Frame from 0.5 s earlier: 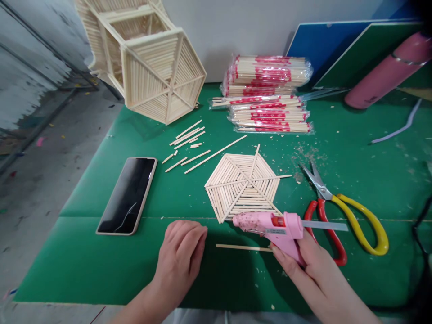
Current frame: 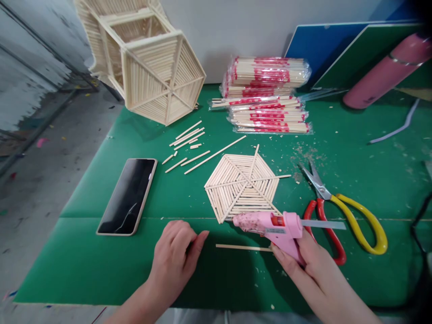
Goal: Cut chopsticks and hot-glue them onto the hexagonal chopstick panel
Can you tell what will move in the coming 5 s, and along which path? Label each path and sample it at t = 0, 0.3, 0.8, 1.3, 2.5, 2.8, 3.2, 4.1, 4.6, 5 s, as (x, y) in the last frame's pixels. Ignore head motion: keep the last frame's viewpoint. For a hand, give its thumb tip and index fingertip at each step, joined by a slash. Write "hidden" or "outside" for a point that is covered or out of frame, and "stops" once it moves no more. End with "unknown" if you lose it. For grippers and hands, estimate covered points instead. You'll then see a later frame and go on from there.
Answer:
pink hot glue gun: (275, 226) (279, 223) (330, 195) (369, 173) stops
cut wooden chopstick: (244, 248) (244, 248) (250, 246) (256, 245) (246, 218) (246, 218) (246, 218) (253, 216) stops
left hand: (203, 234)/(196, 249) (195, 234)/(197, 238) (230, 250)/(236, 245) (234, 246)/(239, 246) (216, 225)/(224, 220) (219, 225)/(225, 220) (222, 229)/(229, 221) (225, 231)/(233, 222) (233, 217)/(235, 215) (228, 219)/(233, 217)

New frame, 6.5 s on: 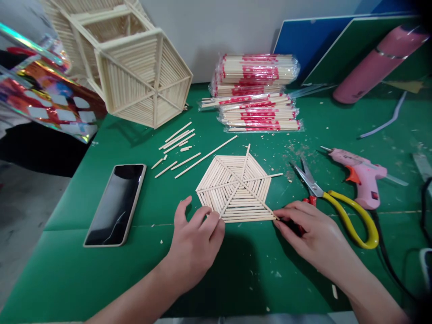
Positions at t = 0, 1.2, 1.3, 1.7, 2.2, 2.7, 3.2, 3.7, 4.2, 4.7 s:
left hand: (219, 224)/(223, 226) (217, 228)/(223, 224) (217, 228)/(223, 225) (219, 229)/(224, 226) (221, 232)/(225, 227) (219, 234)/(225, 228) (222, 232)/(225, 227) stops

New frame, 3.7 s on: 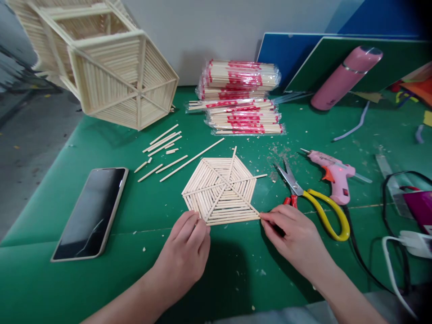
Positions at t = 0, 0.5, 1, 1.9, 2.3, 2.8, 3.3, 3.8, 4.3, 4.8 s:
left hand: (208, 235)/(212, 230) (209, 235)/(212, 229) (209, 234)/(212, 228) (191, 238)/(197, 230) (203, 231)/(207, 229) (205, 229)/(208, 228) (206, 228)/(208, 228) (206, 229)/(209, 228) (206, 233)/(210, 229) (202, 237)/(207, 227)

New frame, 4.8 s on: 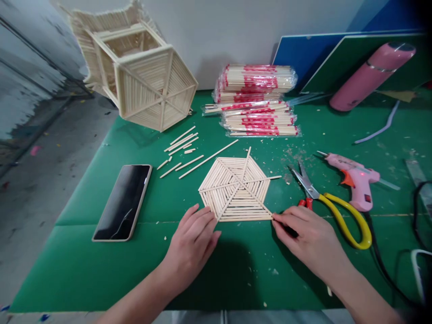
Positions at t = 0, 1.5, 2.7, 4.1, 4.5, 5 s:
left hand: (217, 231)/(221, 222) (216, 224)/(222, 221) stops

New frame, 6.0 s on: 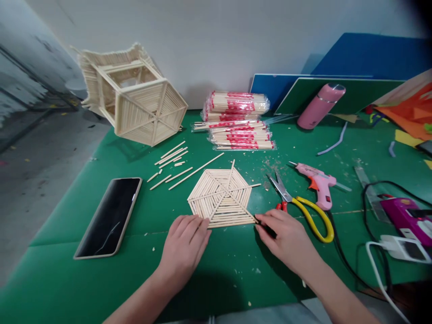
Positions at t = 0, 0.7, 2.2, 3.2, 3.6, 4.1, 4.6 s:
cut wooden chopstick: (232, 224) (216, 224) (231, 224) stops
red and yellow scissors: (287, 197) (286, 196) (305, 190) stops
short chopstick piece: (179, 175) (179, 175) (179, 175) (179, 175) (179, 175) (188, 170) (186, 171)
left hand: (207, 230)/(210, 223) (250, 224)/(256, 219) (209, 228)/(212, 221) (207, 227)/(212, 223) (186, 191)/(187, 195) (190, 175)/(187, 182) (183, 171)/(181, 176)
right hand: (262, 224)/(255, 218) (301, 214)/(302, 205) (254, 223)/(250, 215) (254, 223)/(249, 218) (269, 217)/(266, 210) stops

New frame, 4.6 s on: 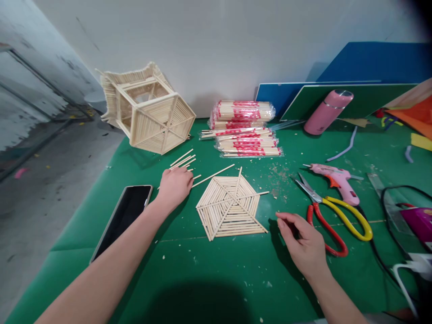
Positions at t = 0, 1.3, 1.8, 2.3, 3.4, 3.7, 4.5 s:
long wooden chopstick: (207, 179) (238, 240) (239, 237) stops
short chopstick piece: (196, 178) (187, 176) stops
left hand: (193, 178)/(191, 183) (208, 245)/(211, 246) (211, 244)/(212, 246) (211, 243)/(211, 247) (207, 243)/(210, 246) (208, 244)/(211, 246) (210, 242)/(212, 243)
right hand: (281, 224)/(277, 218) (272, 241)/(268, 229) stops

